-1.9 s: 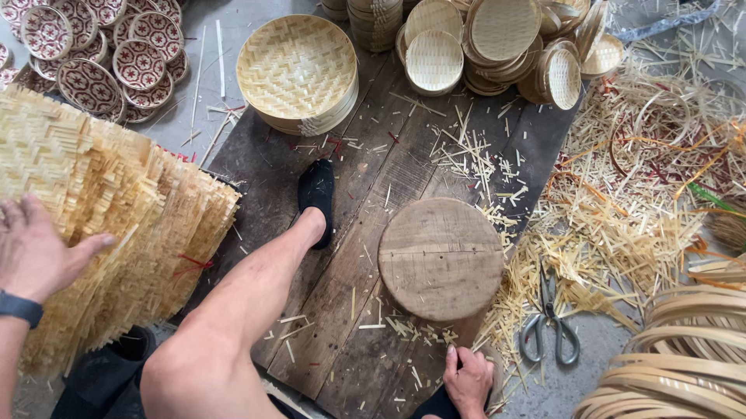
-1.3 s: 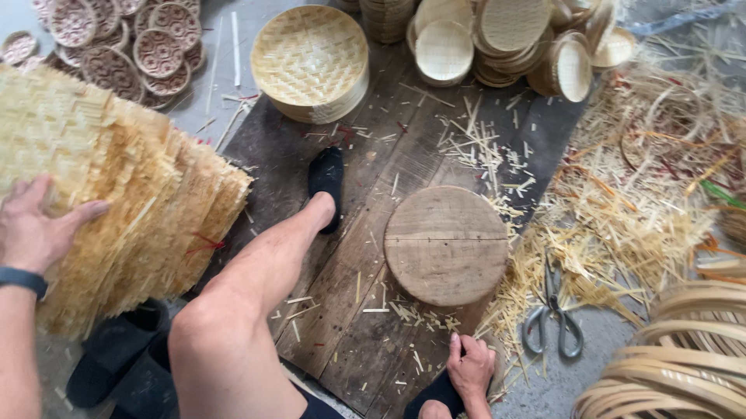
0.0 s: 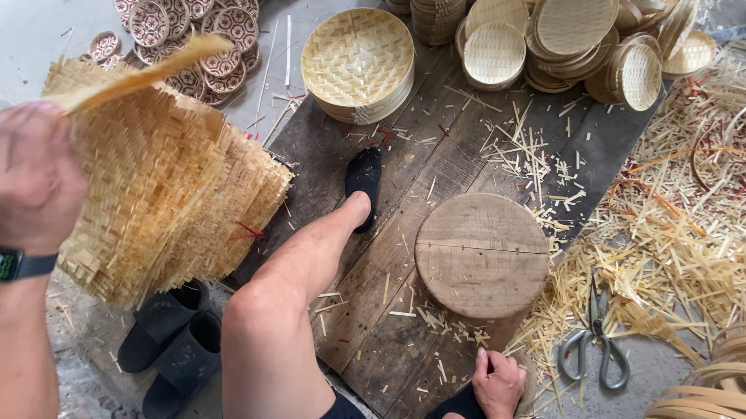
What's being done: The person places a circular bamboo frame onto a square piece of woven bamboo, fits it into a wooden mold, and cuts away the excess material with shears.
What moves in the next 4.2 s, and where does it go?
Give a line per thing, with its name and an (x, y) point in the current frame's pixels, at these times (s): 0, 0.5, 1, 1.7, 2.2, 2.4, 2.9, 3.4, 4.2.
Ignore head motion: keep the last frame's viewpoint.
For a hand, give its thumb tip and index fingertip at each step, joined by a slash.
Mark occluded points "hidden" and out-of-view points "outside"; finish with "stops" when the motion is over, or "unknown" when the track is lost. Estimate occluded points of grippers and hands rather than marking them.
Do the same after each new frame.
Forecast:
woven bamboo sheet: (128, 79) (76, 108) (492, 213) (476, 271) (503, 276) (512, 302) (477, 263) (464, 243) (503, 279)
left hand: (98, 147)/(99, 153) (134, 137)/(130, 135) (450, 285)/(455, 277) (437, 244)/(423, 237) (450, 257)/(447, 261) (496, 320)/(496, 321) (422, 238)/(415, 231) (425, 221)/(415, 205) (517, 200)/(538, 222)
right hand: (481, 351)/(485, 357) (481, 349)/(485, 355) (562, 342)/(532, 323) (534, 327)/(548, 327) (464, 302)/(483, 276) (469, 303)/(485, 286) (457, 293)/(477, 268) outside outside

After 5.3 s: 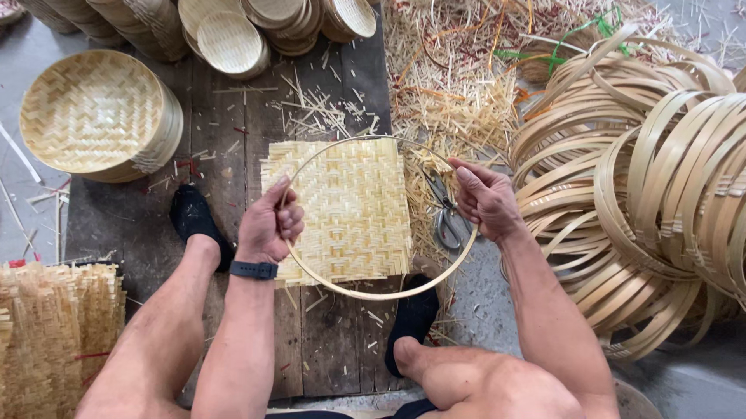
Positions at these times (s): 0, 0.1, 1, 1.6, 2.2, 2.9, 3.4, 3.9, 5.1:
woven bamboo sheet: (338, 212) (338, 212) (338, 212) (338, 212) (338, 212) (338, 212) (332, 184) (333, 189) (332, 213)
circular bamboo hoop: (379, 216) (375, 218) (351, 187) (343, 217) (341, 215) (341, 211) (343, 202) (340, 207) (334, 222)
left hand: (282, 179)/(289, 198) (277, 178)/(280, 197) (254, 189)/(269, 192) (282, 226)/(273, 212) (281, 228)/(274, 224) (280, 219)/(275, 214) (313, 163)/(305, 152) (331, 149)/(330, 148) (329, 147)/(319, 165)
right hand: (461, 174)/(448, 163) (462, 177)/(449, 168) (428, 180)/(427, 173) (403, 207)/(409, 202) (399, 201)/(406, 198) (400, 200)/(406, 199) (312, 270)/(315, 229) (304, 266)/(308, 232) (367, 157)/(368, 184)

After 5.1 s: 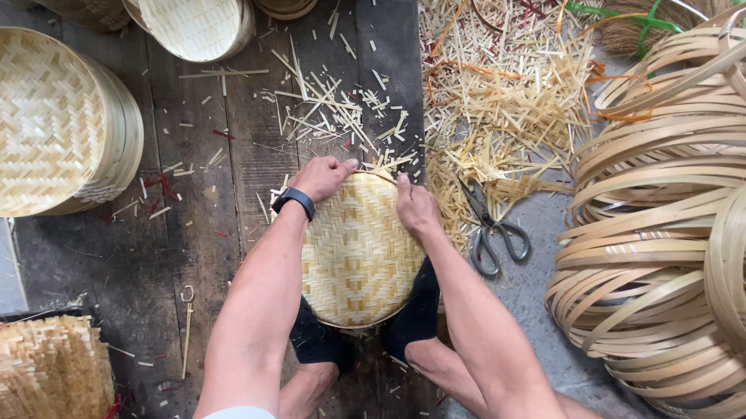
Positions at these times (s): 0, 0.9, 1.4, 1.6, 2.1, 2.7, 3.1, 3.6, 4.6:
woven bamboo sheet: (357, 248) (361, 259) (369, 239) (376, 235) (354, 243) (377, 267) (375, 278) (376, 279) (368, 262)
circular bamboo hoop: (357, 249) (361, 258) (369, 240) (376, 235) (354, 244) (377, 267) (375, 278) (376, 279) (368, 262)
metal shears: (490, 227) (490, 227) (490, 227) (490, 227) (490, 227) (490, 227) (490, 227) (490, 227) (456, 258)
left hand: (354, 162)/(339, 179) (292, 204)/(301, 218) (295, 226)/(279, 224) (294, 249)/(285, 251) (263, 234)/(272, 238) (284, 250)/(309, 239) (363, 281)/(319, 266) (353, 291)/(334, 258) (410, 274)/(396, 229)
right hand: (404, 175)/(401, 203) (308, 187)/(327, 188) (493, 247)/(501, 238) (569, 313)/(578, 297) (435, 215)/(415, 222) (469, 234)/(443, 224) (382, 263)/(374, 219) (388, 274)/(394, 237) (455, 272)/(475, 259)

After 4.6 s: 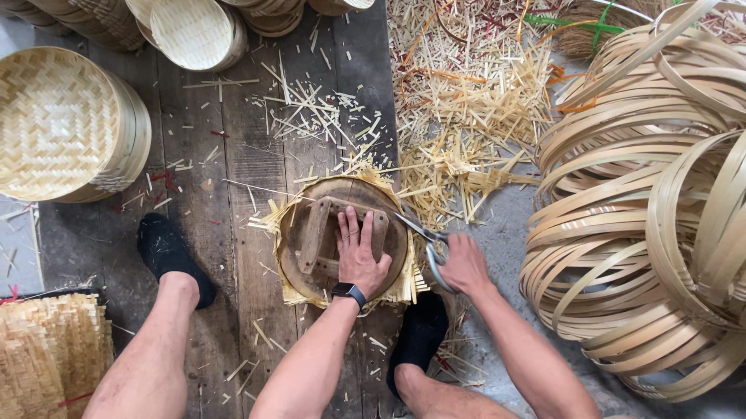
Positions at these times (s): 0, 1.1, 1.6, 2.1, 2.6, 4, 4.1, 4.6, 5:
metal shears: (431, 241) (408, 215) (398, 205) (405, 210) (401, 212) (410, 214) (402, 210) (405, 210) (414, 219)
left hand: (384, 255)/(367, 210) (367, 276)/(374, 231) (358, 282)/(376, 241) (386, 257)/(351, 224) (375, 277)/(352, 233) (385, 251)/(341, 211) (386, 252)/(342, 210) (378, 271)/(358, 217) (366, 283)/(367, 228)
right hand: (430, 255)/(450, 242) (427, 221)/(435, 213) (423, 216)/(425, 206) (419, 226)/(431, 207) (414, 225)/(430, 210) (420, 227)/(437, 213) (416, 224)/(429, 208) (416, 223)/(432, 212) (418, 224)/(437, 221)

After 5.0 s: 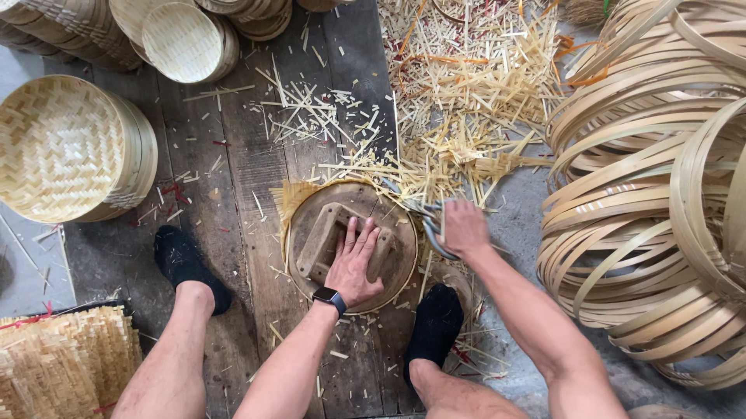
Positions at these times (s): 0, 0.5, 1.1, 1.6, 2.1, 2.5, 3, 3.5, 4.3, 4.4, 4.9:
metal shears: (424, 213) (421, 211) (410, 208) (413, 208) (412, 208) (425, 212) (420, 213) (469, 192) (457, 192) (458, 203) (471, 215)
left hand: (379, 280)/(376, 225) (396, 238)/(342, 223) (398, 259)/(357, 224) (392, 279)/(365, 226) (374, 294)/(370, 237) (356, 305)/(372, 248) (342, 303)/(372, 257) (347, 303)/(371, 259) (358, 239)/(352, 243) (355, 204)/(351, 208) (391, 193)/(376, 194)
right hand: (430, 218)/(450, 213) (438, 221)/(446, 205) (427, 213)/(437, 197) (434, 216)/(440, 203) (434, 217)/(440, 201) (446, 226)/(450, 209) (435, 224)/(445, 206) (462, 202)/(473, 211) (463, 215)/(473, 214) (463, 229)/(481, 216) (407, 239)/(413, 239)

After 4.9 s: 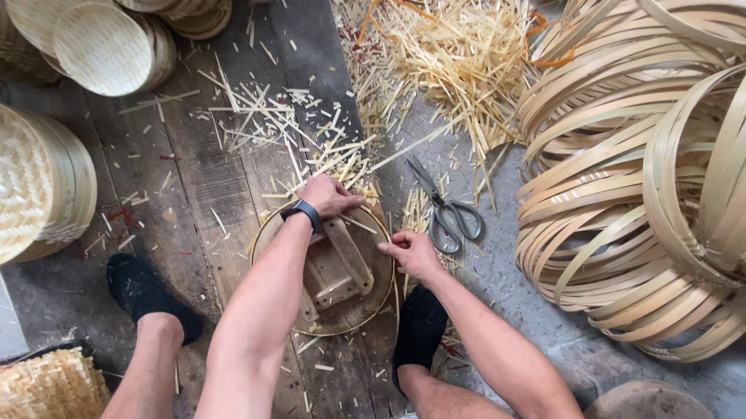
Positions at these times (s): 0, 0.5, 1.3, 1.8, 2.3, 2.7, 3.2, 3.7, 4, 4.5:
woven bamboo sheet: (323, 267) (323, 270) (328, 267) (330, 259) (333, 250) (316, 257) (303, 258) (263, 243) (319, 244) (309, 252)
circular bamboo hoop: (323, 267) (323, 270) (328, 267) (330, 259) (333, 250) (317, 255) (303, 258) (263, 243) (319, 244) (309, 252)
round wooden mold: (325, 265) (326, 268) (330, 263) (334, 252) (337, 241) (320, 246) (387, 268) (350, 240) hidden hidden
left hand: (362, 201)/(347, 203) (353, 177)/(342, 191) (269, 243)/(265, 242) (276, 287)/(277, 289) (320, 309)/(316, 309) (293, 296)/(281, 296) (269, 313)/(266, 265) (150, 244)/(181, 243) (233, 219)/(248, 222) (398, 290)/(378, 255)
right hand: (382, 247)/(389, 245) (380, 251)/(394, 247) (387, 273)/(399, 262) (392, 261)/(405, 248) (401, 262)/(404, 261) (333, 272)/(349, 243) (454, 253)/(409, 234) (405, 243)/(378, 236) (418, 254)/(422, 245) (423, 245)/(424, 257)

